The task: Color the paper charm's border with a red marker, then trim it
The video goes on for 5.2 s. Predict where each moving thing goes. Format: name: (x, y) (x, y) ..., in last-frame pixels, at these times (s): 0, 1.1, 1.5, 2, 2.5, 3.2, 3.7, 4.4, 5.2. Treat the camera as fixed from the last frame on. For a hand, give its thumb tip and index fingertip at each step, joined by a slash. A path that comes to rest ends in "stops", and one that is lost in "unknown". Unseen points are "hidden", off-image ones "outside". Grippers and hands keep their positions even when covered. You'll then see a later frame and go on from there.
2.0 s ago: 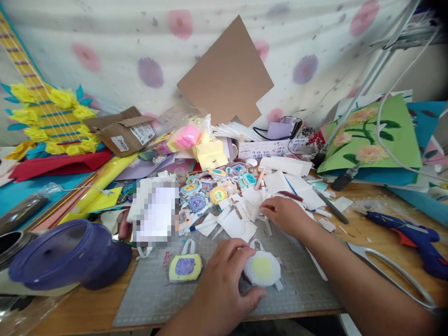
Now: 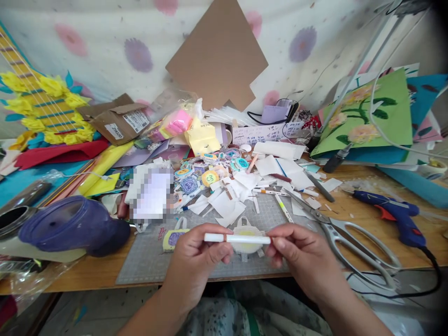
red marker with white barrel: (242, 240) (311, 286) (329, 257) (307, 250) (302, 254) (302, 258) (301, 255) (298, 244) (301, 247)
small white marker cap: hidden (262, 292) (226, 255) hidden hidden hidden hidden hidden hidden
left hand: (232, 245)/(233, 238) (274, 299)/(255, 309) (230, 252)/(218, 274) (252, 249)/(241, 231) (245, 256)/(241, 231) (245, 255)/(241, 230) (245, 256)/(241, 231) (244, 254)/(241, 229) (238, 257)/(244, 234)
right hand: (273, 239)/(268, 238) (266, 285)/(274, 299) (304, 251)/(302, 262) (272, 241)/(277, 251) (267, 244)/(273, 254) (268, 247)/(270, 253) (268, 242)/(270, 247) (269, 233)/(273, 240) (268, 241)/(276, 251)

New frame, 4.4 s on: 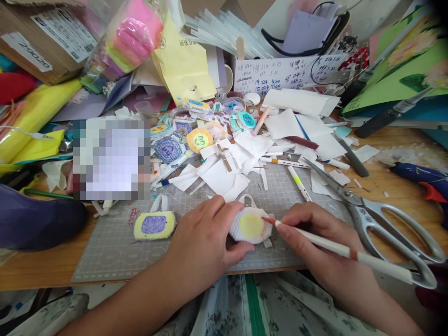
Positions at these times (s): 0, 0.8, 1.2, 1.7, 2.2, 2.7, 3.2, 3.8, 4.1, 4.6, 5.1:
white paper charm with yellow center: (251, 226) (249, 235) (249, 235) (249, 235) (249, 231) (249, 231) (249, 232) (249, 232) (249, 232) (249, 238) (250, 238)
red marker with white barrel: (335, 247) (341, 254) (344, 265) (346, 275) (349, 273) (352, 268) (348, 257) (359, 262) (355, 262) (350, 250) (356, 252)
left hand: (244, 242)/(241, 211) (237, 247)/(244, 218) (238, 248)/(244, 217) (240, 247)/(244, 217) (238, 245)/(242, 216) (237, 245)/(242, 216) (236, 244)/(242, 216) (237, 244)/(242, 216) (236, 246)/(243, 217) (233, 248)/(245, 219) (234, 249)/(246, 219)
right hand: (285, 225)/(290, 234) (284, 236)/(294, 250) (287, 246)/(297, 260) (286, 249)/(297, 266) (289, 245)/(295, 262) (288, 239)/(298, 254) (290, 234)/(297, 246) (293, 236)/(301, 250) (292, 236)/(300, 250) (290, 235)/(302, 251) (295, 231)/(302, 246)

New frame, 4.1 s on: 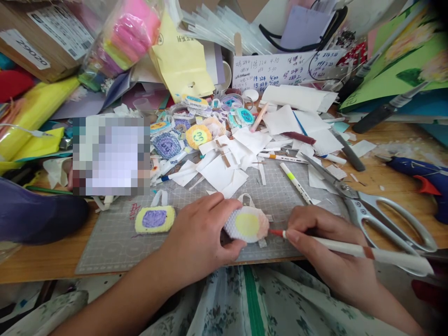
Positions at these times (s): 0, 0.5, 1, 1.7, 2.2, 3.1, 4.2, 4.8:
red marker with white barrel: (348, 249) (343, 238) (348, 240) (343, 239) (348, 232) (332, 242) (336, 244) (332, 241)
left hand: (235, 238)/(241, 211) (232, 240)/(243, 213) (233, 241)/(244, 213) (232, 242)/(244, 213) (250, 250)/(241, 195) (253, 240)/(244, 207) (245, 248)/(246, 210) (245, 248)/(250, 210)
right hand: (288, 227)/(296, 240) (286, 225)/(298, 240) (292, 222)/(298, 236) (292, 226)/(302, 241) (314, 219)/(306, 214) (290, 223)/(302, 236) (287, 229)/(305, 243) (287, 225)/(302, 240)

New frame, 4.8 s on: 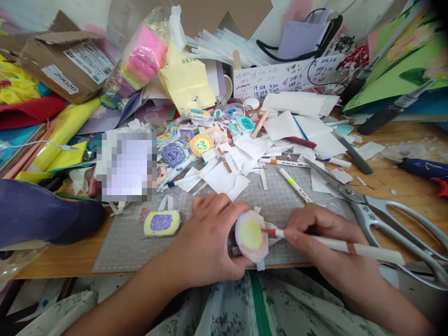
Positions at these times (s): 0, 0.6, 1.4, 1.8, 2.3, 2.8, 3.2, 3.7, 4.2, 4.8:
red marker with white barrel: (331, 245) (337, 244) (335, 242) (342, 244) (339, 239) (327, 237) (338, 239) (342, 234) (332, 246) (333, 242)
left hand: (246, 252)/(250, 214) (243, 253)/(250, 215) (244, 253)/(249, 213) (244, 252)/(249, 213) (244, 254)/(249, 215) (244, 255)/(249, 214) (241, 254)/(250, 214) (238, 257)/(259, 204) (250, 251)/(243, 221) (239, 247)/(248, 222)
right hand: (286, 228)/(301, 244) (292, 229)/(310, 245) (291, 224)/(305, 240) (292, 230)/(311, 247) (292, 224)/(308, 241) (288, 223)/(302, 236) (288, 227)/(303, 240) (299, 218)/(311, 233) (289, 228)/(303, 244) (289, 227)/(303, 242)

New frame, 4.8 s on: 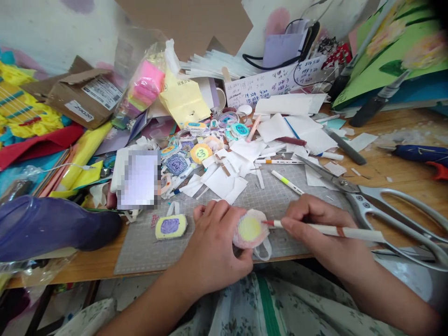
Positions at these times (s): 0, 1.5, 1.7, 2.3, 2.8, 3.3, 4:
red marker with white barrel: (322, 231) (328, 239) (328, 236) (327, 239) (330, 234) (326, 237) (321, 231)
right hand: (283, 220)/(297, 233) (283, 225)/(299, 240) (286, 222)/(302, 237) (286, 226)/(304, 241) (289, 219)/(305, 236) (286, 224)/(303, 241) (284, 216)/(298, 231)

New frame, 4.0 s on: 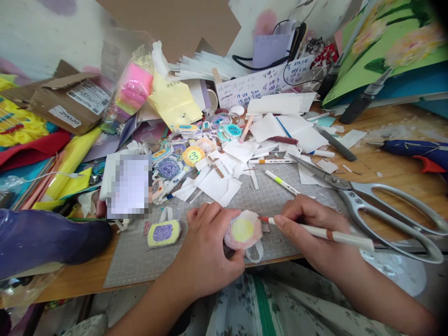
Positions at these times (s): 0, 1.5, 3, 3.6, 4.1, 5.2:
red marker with white barrel: (315, 231) (307, 246) (319, 243) (325, 242) (326, 245) (322, 237)
left hand: (233, 245)/(245, 219) (245, 250)/(236, 219) (242, 255)/(238, 222) stops
right hand: (279, 218)/(293, 232) (268, 232)/(284, 247) (278, 231)/(294, 249) (281, 227)/(298, 247) (281, 231)/(298, 249) (281, 226)/(298, 243)

